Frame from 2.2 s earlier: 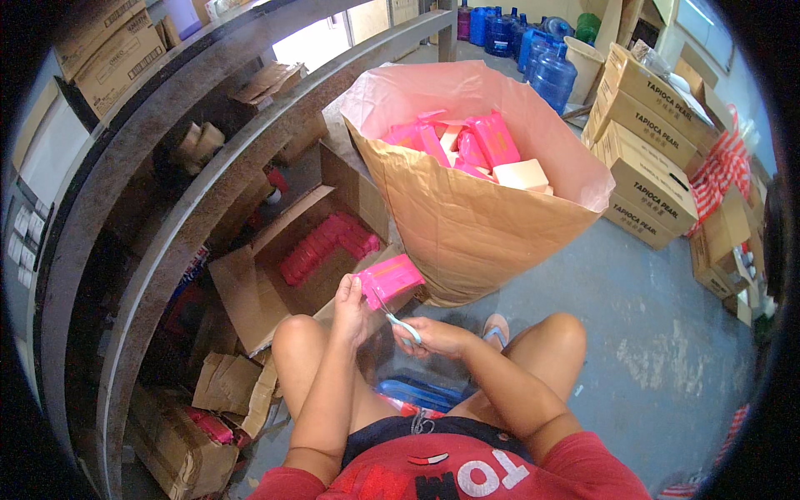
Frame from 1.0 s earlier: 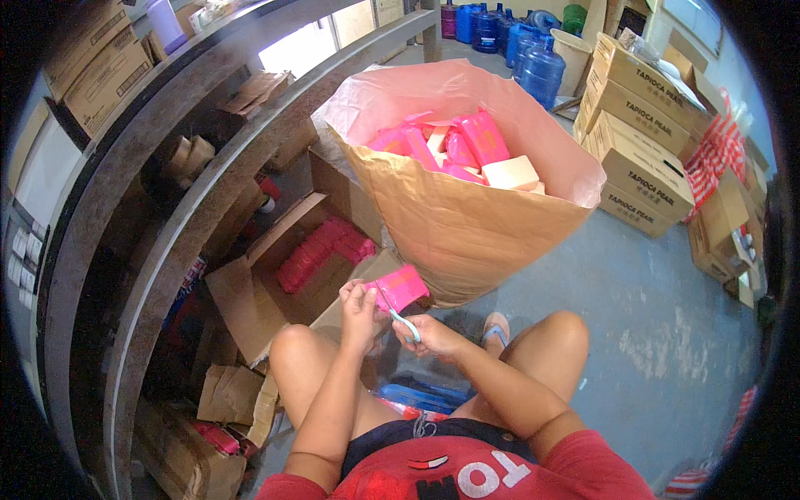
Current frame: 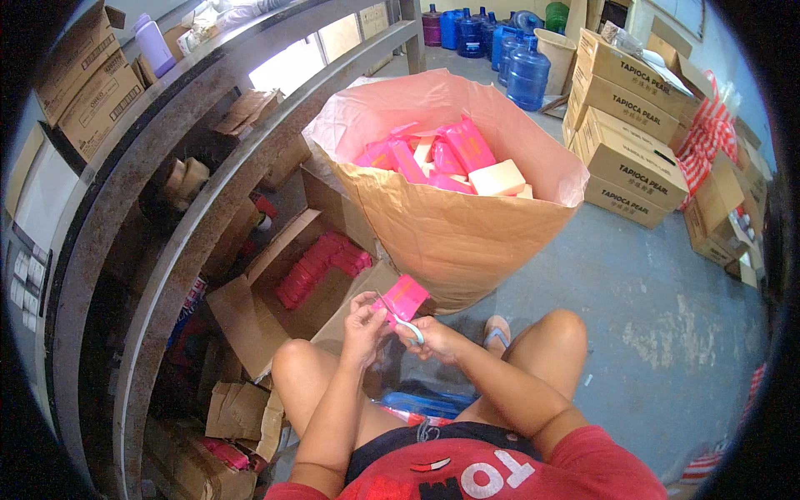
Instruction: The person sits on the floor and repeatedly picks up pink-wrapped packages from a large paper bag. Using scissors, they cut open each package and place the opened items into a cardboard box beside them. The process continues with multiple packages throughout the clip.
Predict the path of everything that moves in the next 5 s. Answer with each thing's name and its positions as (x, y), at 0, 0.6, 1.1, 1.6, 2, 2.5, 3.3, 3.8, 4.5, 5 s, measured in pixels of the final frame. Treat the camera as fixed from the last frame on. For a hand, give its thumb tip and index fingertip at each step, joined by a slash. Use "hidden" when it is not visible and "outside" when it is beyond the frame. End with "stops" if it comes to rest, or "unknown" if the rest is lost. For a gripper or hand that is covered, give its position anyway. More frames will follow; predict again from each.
scissors with light blue handles: (401, 321) (399, 319) (404, 326) (402, 339) (397, 343) (467, 331) (462, 275) (439, 277) (411, 292) (385, 325)
pink-wrapped soap bar: (404, 299) (396, 302) (396, 316) (395, 330) (392, 326) (354, 132) (380, 96) (380, 297) (341, 284) (326, 280)
left hand: (384, 308)/(385, 314) (384, 311)/(389, 306) (389, 322)/(389, 317) (388, 345)/(388, 336) (387, 355)/(384, 346) (388, 191)/(370, 178) (415, 143)/(412, 132) (404, 364)/(386, 357) (293, 269)/(339, 257) (279, 277)/(316, 256)
right hand: (394, 324)/(409, 341) (397, 322)/(415, 343) (405, 326)/(421, 347) (403, 342)/(419, 360) (394, 349)/(407, 364) (486, 365)/(470, 356) (434, 297)/(449, 285) (409, 303)/(418, 279) (389, 311)/(396, 293) (381, 341)/(394, 350)

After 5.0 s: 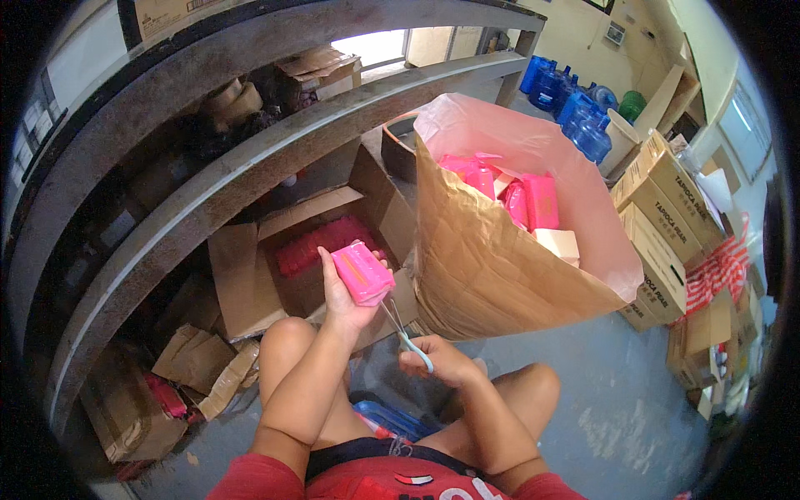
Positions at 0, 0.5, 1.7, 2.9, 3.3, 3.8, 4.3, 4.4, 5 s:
scissors with light blue handles: (406, 340) (407, 340) (401, 336) (411, 337) (431, 349) (442, 354) (438, 354) (439, 359) (416, 355)
pink-wrapped soap bar: (362, 272) (371, 278) (388, 288) (401, 311) (396, 209) (566, 190) hidden hidden hidden
left hand: (314, 250)/(361, 243) (326, 253)/(370, 241) (352, 275)/(388, 249) (379, 304)/(409, 272) (356, 191)/(383, 151) (584, 171)/(578, 160) (580, 231)/(613, 198) (616, 289)/(650, 260) (602, 451)/(638, 433)
right hand: (398, 355)/(404, 367) (398, 358)/(403, 365) (390, 353)/(394, 364) (399, 350)/(404, 364) (423, 375)/(439, 376) (439, 382)/(454, 376) (433, 383)/(449, 372) (431, 373)/(442, 362) (423, 366)/(421, 350)

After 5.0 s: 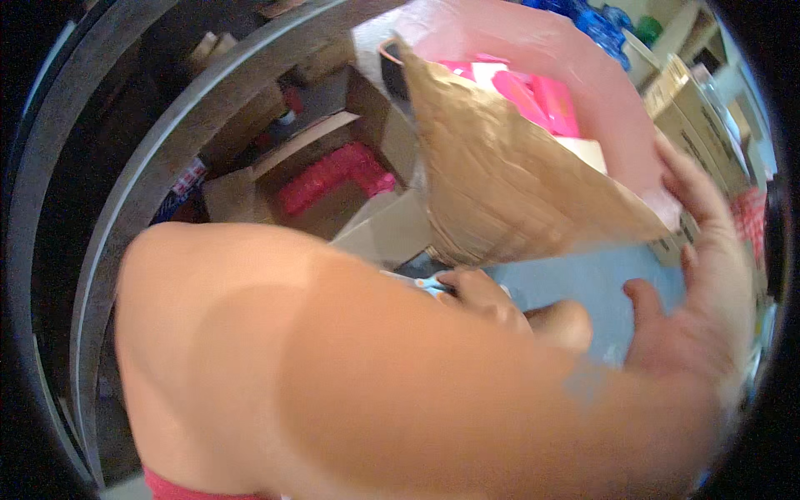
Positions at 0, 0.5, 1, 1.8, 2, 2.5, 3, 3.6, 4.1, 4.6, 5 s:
scissors with light blue handles: (428, 285) (429, 289) (437, 302) (430, 248) (428, 236) (450, 234) (421, 264) (399, 286) (400, 278) (405, 276) (410, 277)
pink-wrapped soap bar: hidden hidden hidden (341, 181) (357, 222) (391, 256) (366, 225) (395, 235) (399, 231) (407, 238) (417, 243)
left hand: (635, 430)/(679, 410) (317, 215)/(314, 211) (380, 214)/(384, 207) (327, 185)/(326, 186) (312, 213)/(315, 212) (350, 236)/(350, 248) (342, 233)/(346, 234) (370, 244)/(378, 238) (372, 241)/(379, 237) (386, 245)/(390, 245) (397, 251)/(400, 252)
right hand: (436, 297)/(433, 278) (441, 300)/(443, 293) (443, 306)/(446, 301) (407, 270)/(423, 248) (402, 251)/(408, 236) (417, 252)/(430, 237) (410, 278)/(418, 291) (392, 290)/(403, 311) (395, 287)/(408, 306) (398, 284)/(408, 304) (402, 279)/(411, 303)

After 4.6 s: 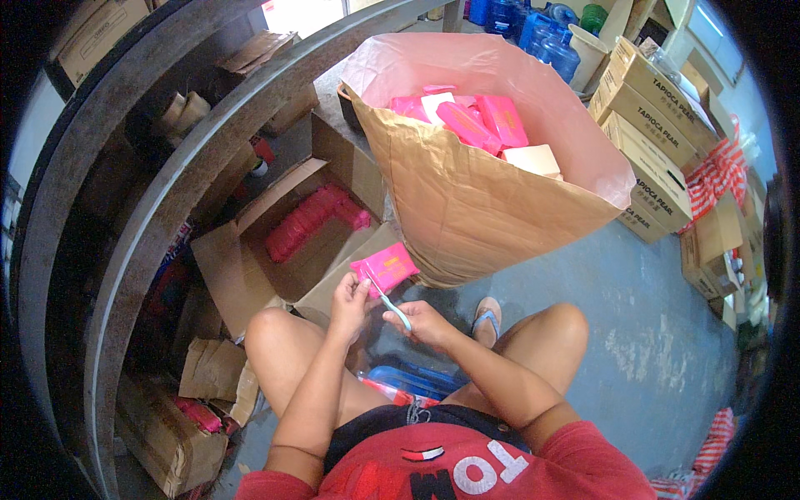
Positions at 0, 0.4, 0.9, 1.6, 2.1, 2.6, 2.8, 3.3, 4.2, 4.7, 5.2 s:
scissors with light blue handles: (389, 304) (394, 304) (399, 305) (404, 307) (408, 317) (412, 323) (412, 326) (411, 334) (488, 291) (490, 280) (487, 279)
pink-wrapped soap bar: (385, 269) (395, 272) (404, 279) (402, 286) (397, 298) (403, 306) (407, 313) (405, 314) (467, 286) (464, 290) (431, 276)
left hand: (368, 278)/(371, 278) (378, 282)/(381, 283) (387, 291)/(391, 288) (391, 300)/(394, 300) (395, 322)/(397, 311) (400, 335)/(403, 325) (405, 346)/(409, 336) (401, 351)/(398, 343) (447, 333)/(455, 322) (465, 82)/(482, 76) (432, 323)/(416, 271)
right hand: (383, 311)/(396, 328) (387, 307)/(399, 327) (393, 304)/(394, 325) (402, 299)/(406, 324) (418, 312)/(418, 339) (425, 316)/(419, 345) (427, 314)/(423, 351) (414, 328)/(429, 352) (471, 304)/(490, 276) (474, 296)/(491, 270) (451, 283)/(462, 263)

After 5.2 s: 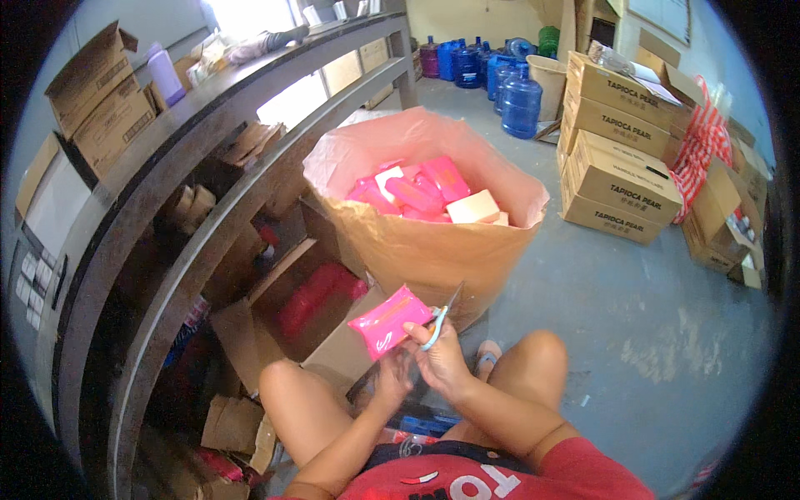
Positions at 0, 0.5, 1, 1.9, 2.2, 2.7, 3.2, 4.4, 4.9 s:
scissors with light blue handles: (441, 317) (391, 344) (377, 342) (372, 343) (377, 347) (376, 341) stops
pink-wrapped soap bar: (391, 321) (308, 297) (322, 307) (330, 311) (331, 312) (337, 312) (334, 310) (344, 318) (352, 327)
left hand: (399, 360)/(392, 323) (267, 286)/(308, 266) (283, 295)/(327, 281) (288, 298)/(333, 284) (290, 300)/(338, 285) (296, 301)/(343, 282) (290, 301)/(339, 281) (302, 310)/(354, 291) (317, 321)/(366, 302)
right hand: (407, 324)/(419, 308) (381, 365)/(389, 367) (374, 358)/(385, 364) (371, 353)/(378, 365) (370, 366)/(377, 361) (369, 353)/(378, 358) (369, 356)/(374, 363) (366, 356)/(377, 363) (370, 346)/(380, 360)

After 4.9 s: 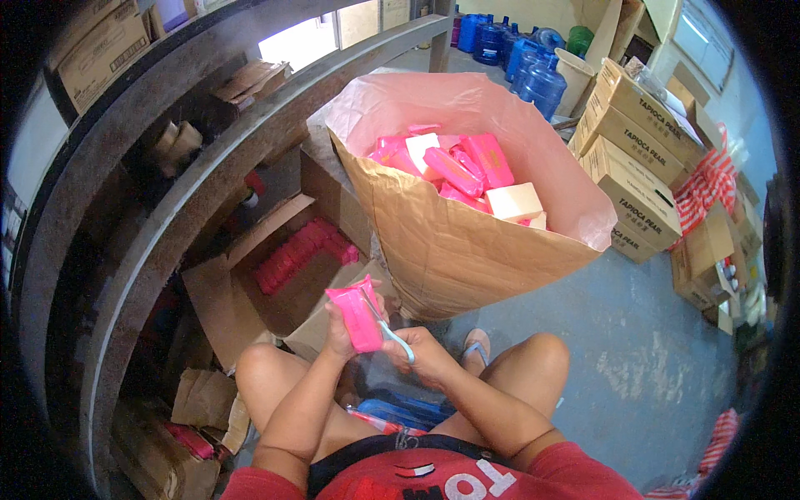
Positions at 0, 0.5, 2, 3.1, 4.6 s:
scissors with light blue handles: (386, 331) (394, 333) (421, 354) (418, 349) (416, 367)
pink-wrapped soap bar: (359, 315) (357, 316) (463, 104) (445, 74) (558, 200)
left hand: (321, 307)/(375, 285) (331, 310)/(370, 284) (468, 62)/(475, 72) (466, 43)/(447, 50) (340, 255)/(338, 253)
right hand: (380, 341)/(388, 356) (391, 340)/(402, 360) (421, 381)/(434, 366) (419, 379)/(430, 360) (426, 368)/(428, 361)

